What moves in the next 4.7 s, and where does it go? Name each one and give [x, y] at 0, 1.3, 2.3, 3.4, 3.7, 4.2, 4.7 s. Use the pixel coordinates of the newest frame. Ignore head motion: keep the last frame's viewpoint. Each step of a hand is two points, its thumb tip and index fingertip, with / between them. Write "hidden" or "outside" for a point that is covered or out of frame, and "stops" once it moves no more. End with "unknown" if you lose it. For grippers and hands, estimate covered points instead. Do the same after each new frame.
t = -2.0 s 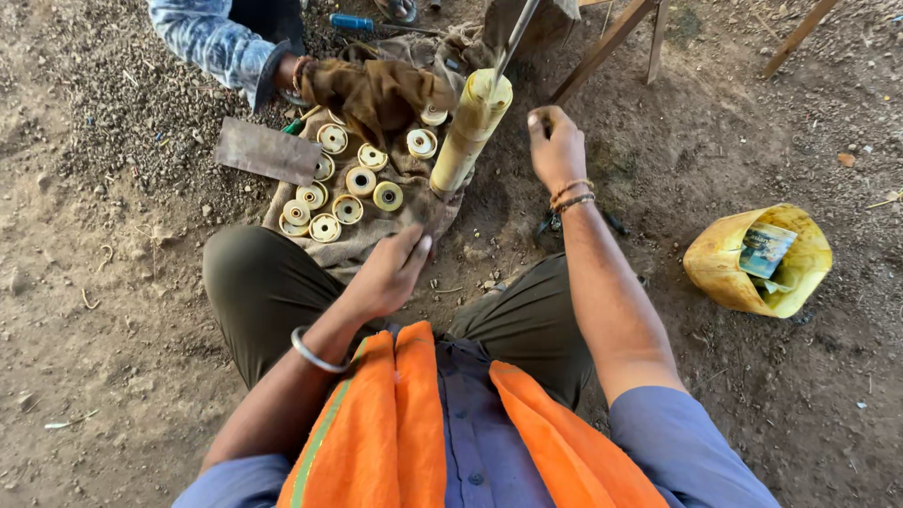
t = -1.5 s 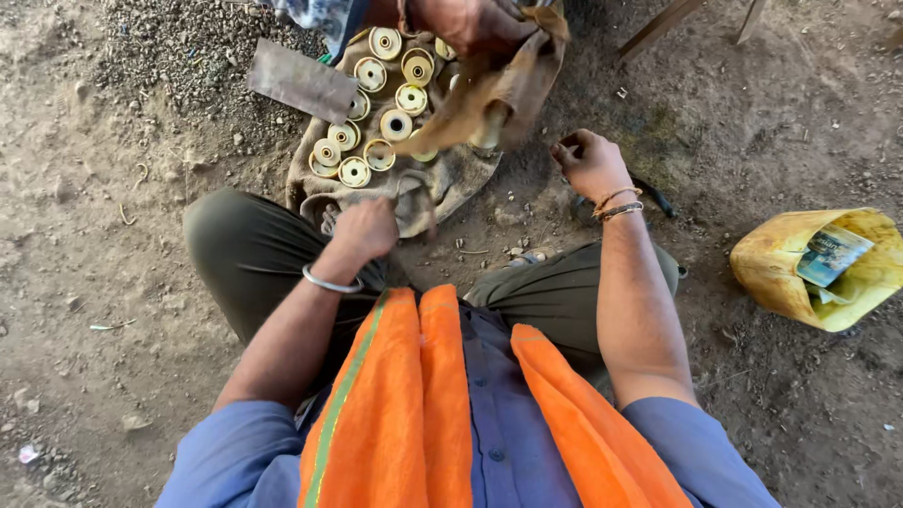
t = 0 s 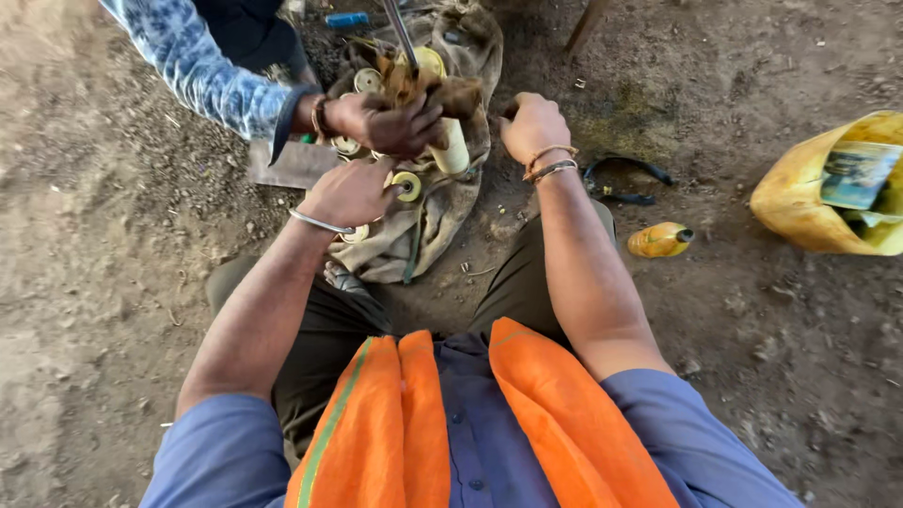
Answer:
yellowish cylindrical pump assembly with steel shaft: [440, 120] [440, 120] [434, 90] [432, 82] [430, 82] [432, 77] [436, 87]
left hand: [394, 193]/[385, 174] [430, 236]/[424, 218] [498, 135]/[446, 64] [483, 125]/[449, 64] [479, 125]/[452, 66] [473, 111]/[445, 61] [481, 114]/[449, 60]
right hand: [498, 120]/[512, 111] [507, 164]/[519, 150] [458, 117]/[471, 48] [442, 114]/[468, 63] [439, 115]/[465, 66] [428, 109]/[470, 63] [444, 108]/[478, 59]

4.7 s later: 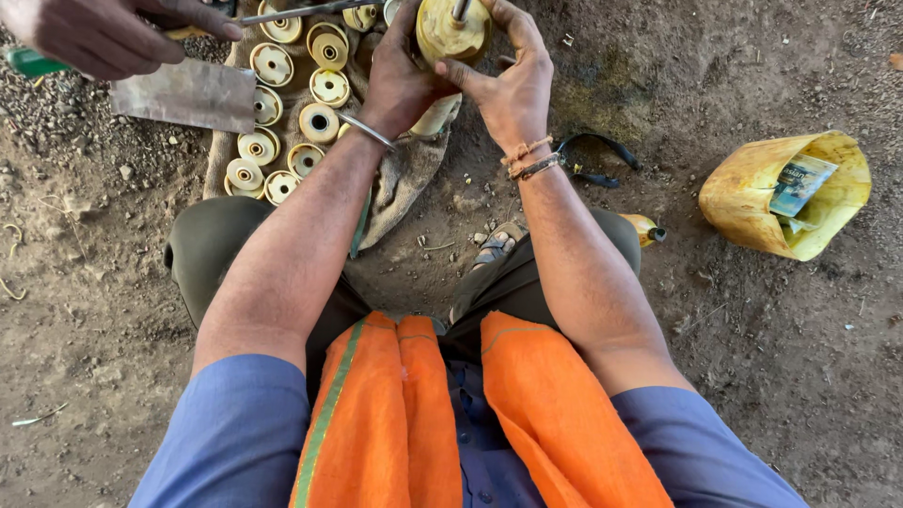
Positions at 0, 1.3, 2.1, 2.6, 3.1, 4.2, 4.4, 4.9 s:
yellowish cylindrical pump assembly with steel shaft: [447, 54] [453, 55] [448, 56] [447, 56] [451, 55] [442, 57] [438, 57] [429, 61]
left hand: [471, 78]/outside [477, 74]/outside [476, 79]/outside [475, 78]/outside [477, 78]/outside [468, 81]/outside [463, 82]/outside [455, 88]/[424, 1]
right hand: [434, 68]/[484, 8] [437, 96]/[488, 15] [559, 58]/[537, 34] [481, 97]/[489, 68] [460, 100]/[481, 42] [464, 86]/[474, 46] [461, 88]/[471, 47] [451, 87]/[466, 46]

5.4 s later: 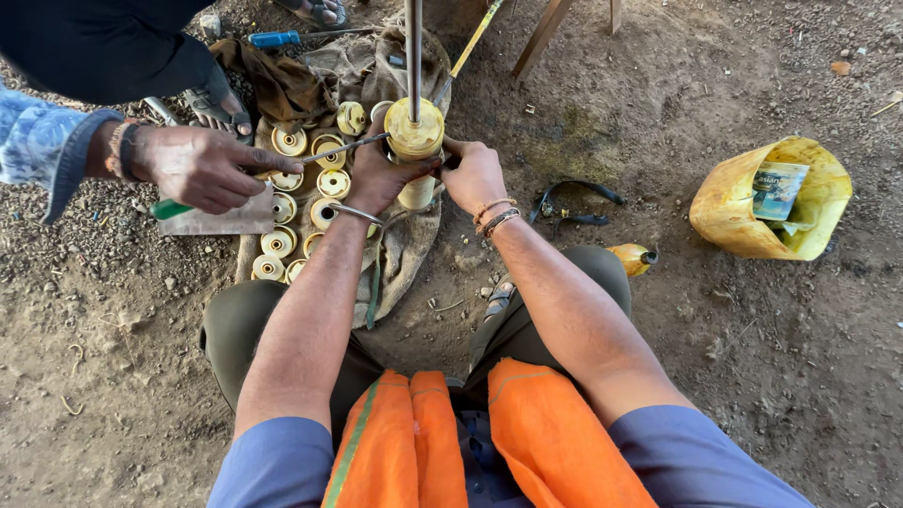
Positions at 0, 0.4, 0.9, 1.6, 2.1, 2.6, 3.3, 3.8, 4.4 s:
yellowish cylindrical pump assembly with steel shaft: [415, 150] [415, 151] [418, 156] [416, 153] [420, 158] [425, 155] [428, 150] [439, 148] [449, 139]
left hand: [436, 169]/[406, 110] [435, 169]/[403, 112] [437, 172]/[402, 114] [438, 172]/[405, 114] [442, 175]/[411, 117] [449, 171]/[415, 112] [457, 166]/[424, 107] [464, 171]/[442, 108] [477, 159]/[444, 100]
right hand: [441, 166]/[437, 136] [441, 167]/[439, 137] [443, 169]/[442, 142] [443, 168]/[443, 140] [448, 170]/[446, 145] [451, 168]/[451, 139] [479, 131]/[482, 114] [446, 134]/[461, 124] [490, 144]/[489, 128]

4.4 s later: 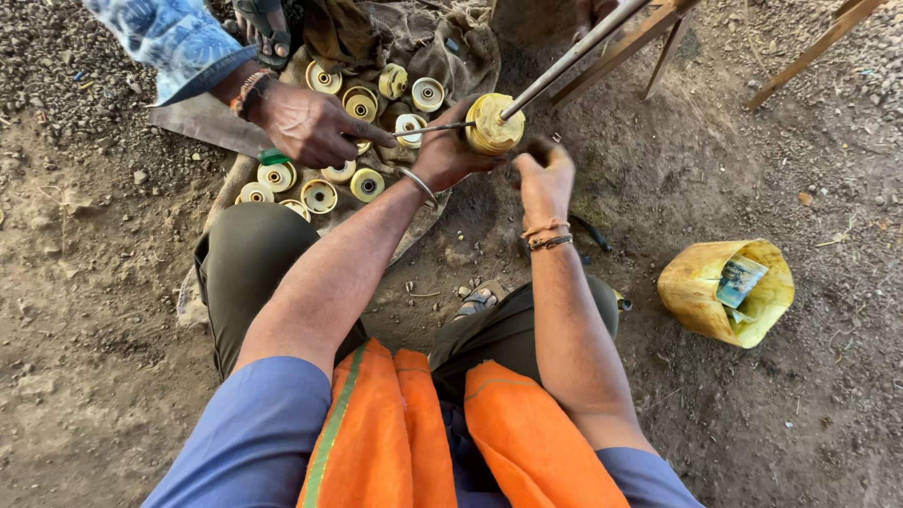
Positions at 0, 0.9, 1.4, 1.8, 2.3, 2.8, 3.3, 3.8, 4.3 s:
yellowish cylindrical pump assembly with steel shaft: [483, 135] [481, 134] [479, 130] [460, 128] [444, 129] [469, 154] [512, 176] [506, 205] [507, 213]
plastic bottle of amber liquid: [621, 302] [621, 302] [621, 302] [621, 302] [621, 302] [602, 297] [627, 340] [677, 328] [657, 298]
left hand: [503, 164]/[491, 98] [497, 163]/[487, 100] [495, 161]/[484, 95] [484, 146]/[465, 84] [462, 149]/[447, 97] [484, 182]/[487, 124] [524, 209]/[545, 155] [562, 249]/[584, 215] [567, 263]/[591, 223]
right hand: [518, 154]/[522, 140] [507, 165]/[506, 141] [507, 162]/[507, 137] [495, 161]/[508, 121] [659, 262]/[686, 268] [558, 286]/[613, 302] [597, 329]/[640, 341] [638, 356]/[688, 325] [626, 327]/[667, 300]

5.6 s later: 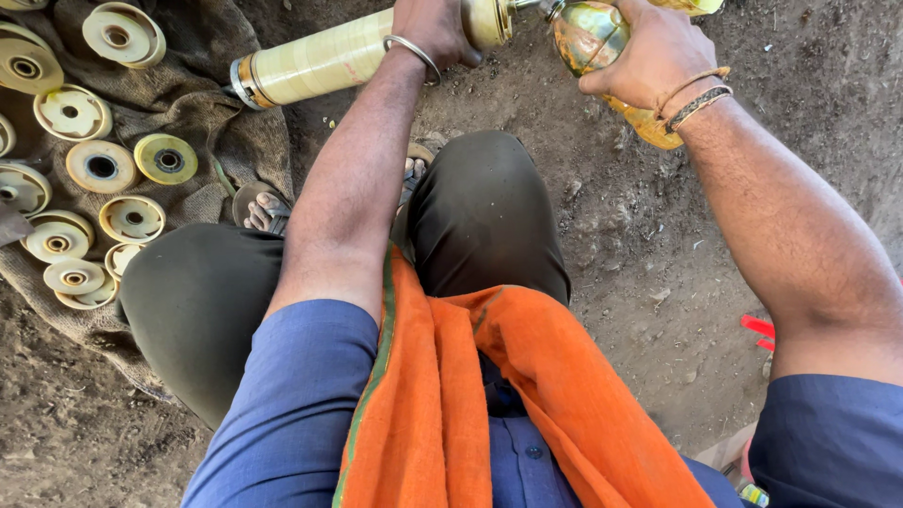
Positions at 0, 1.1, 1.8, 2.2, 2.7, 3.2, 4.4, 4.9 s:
plastic bottle of amber liquid: [618, 68] [595, 51] [597, 57] [596, 56] [605, 55] stops
left hand: [483, 65]/[473, 26] [503, 51]/[480, 15] [498, 57]/[473, 16] stops
right hand: [585, 89]/[614, 11] [578, 66]/outside [575, 76]/outside [573, 73]/outside [581, 69]/outside [585, 71]/outside [583, 63]/outside [584, 65]/outside

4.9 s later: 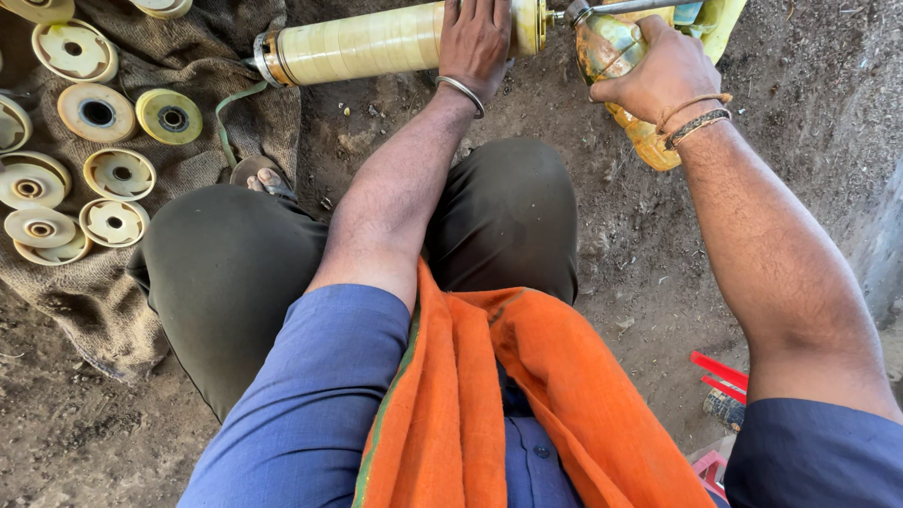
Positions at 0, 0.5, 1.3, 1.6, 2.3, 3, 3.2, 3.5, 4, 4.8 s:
yellowish cylindrical pump assembly with steel shaft: hidden [399, 34] outside outside outside outside outside outside outside outside
plastic bottle of amber liquid: [626, 85] [614, 81] [532, 101] [535, 99] [544, 89] stops
right hand: [595, 95]/[644, 27] [581, 90]/[626, 32] [509, 98]/[562, 76] [508, 87]/[561, 57] outside [256, 47]/outside [306, 67]/[312, 21] [328, 141]/[318, 111] [77, 11]/outside [122, 50]/[121, 45]

